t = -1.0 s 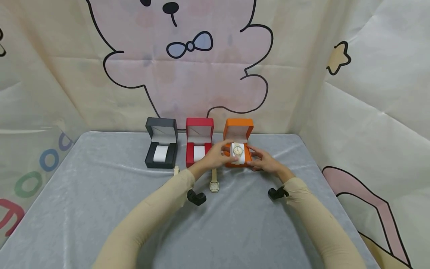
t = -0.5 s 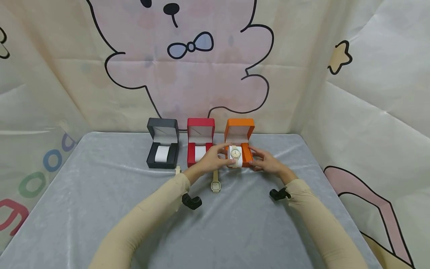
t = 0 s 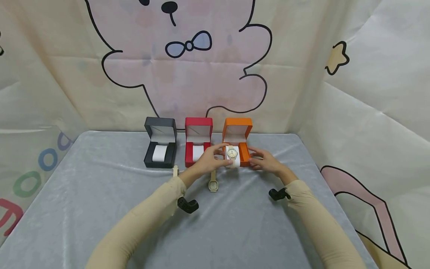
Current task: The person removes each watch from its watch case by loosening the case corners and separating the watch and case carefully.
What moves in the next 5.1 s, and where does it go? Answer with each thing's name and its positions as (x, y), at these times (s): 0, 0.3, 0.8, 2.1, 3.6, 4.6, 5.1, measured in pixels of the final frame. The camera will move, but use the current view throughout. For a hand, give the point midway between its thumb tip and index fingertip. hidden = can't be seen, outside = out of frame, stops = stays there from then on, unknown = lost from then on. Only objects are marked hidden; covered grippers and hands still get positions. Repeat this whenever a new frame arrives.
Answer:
cream-strap watch with round dial: (232, 154) (231, 155) (231, 161) (226, 169) stops
white watch cushion: (232, 157) (232, 157) (232, 163) (226, 172) stops
left hand: (234, 153) (233, 154) (233, 160) (227, 169) (225, 172) stops
right hand: (252, 154) (255, 153) (252, 158) (229, 171) (222, 175) stops

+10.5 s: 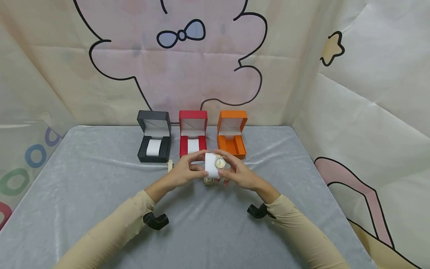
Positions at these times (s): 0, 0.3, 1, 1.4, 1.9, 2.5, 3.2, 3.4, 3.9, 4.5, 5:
cream-strap watch with round dial: (220, 164) (220, 164) (220, 162) (221, 162) (221, 162) (224, 158) (228, 158) (227, 160) (229, 155) (230, 151) (235, 156)
right hand: (218, 163) (217, 163) (218, 163) (218, 161) (219, 162) (222, 157) (227, 159) (228, 159) (230, 157) (231, 154) (238, 153)

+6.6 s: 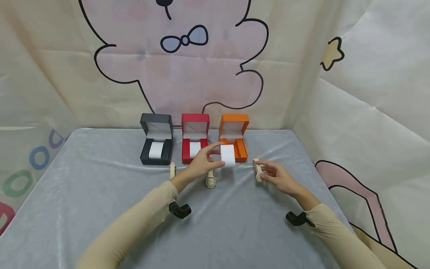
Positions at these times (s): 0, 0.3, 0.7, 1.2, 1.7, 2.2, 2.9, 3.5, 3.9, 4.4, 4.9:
cream-strap watch with round dial: (258, 171) (261, 173) stops
white watch cushion: (228, 155) (229, 153) (230, 151) (233, 150) (234, 148) (234, 146) (236, 145) (236, 146) (236, 147) stops
left hand: (227, 153) (229, 151) (230, 149) (233, 147) (234, 145) (235, 143) (236, 142) (237, 143) (237, 144) (236, 145) (235, 148)

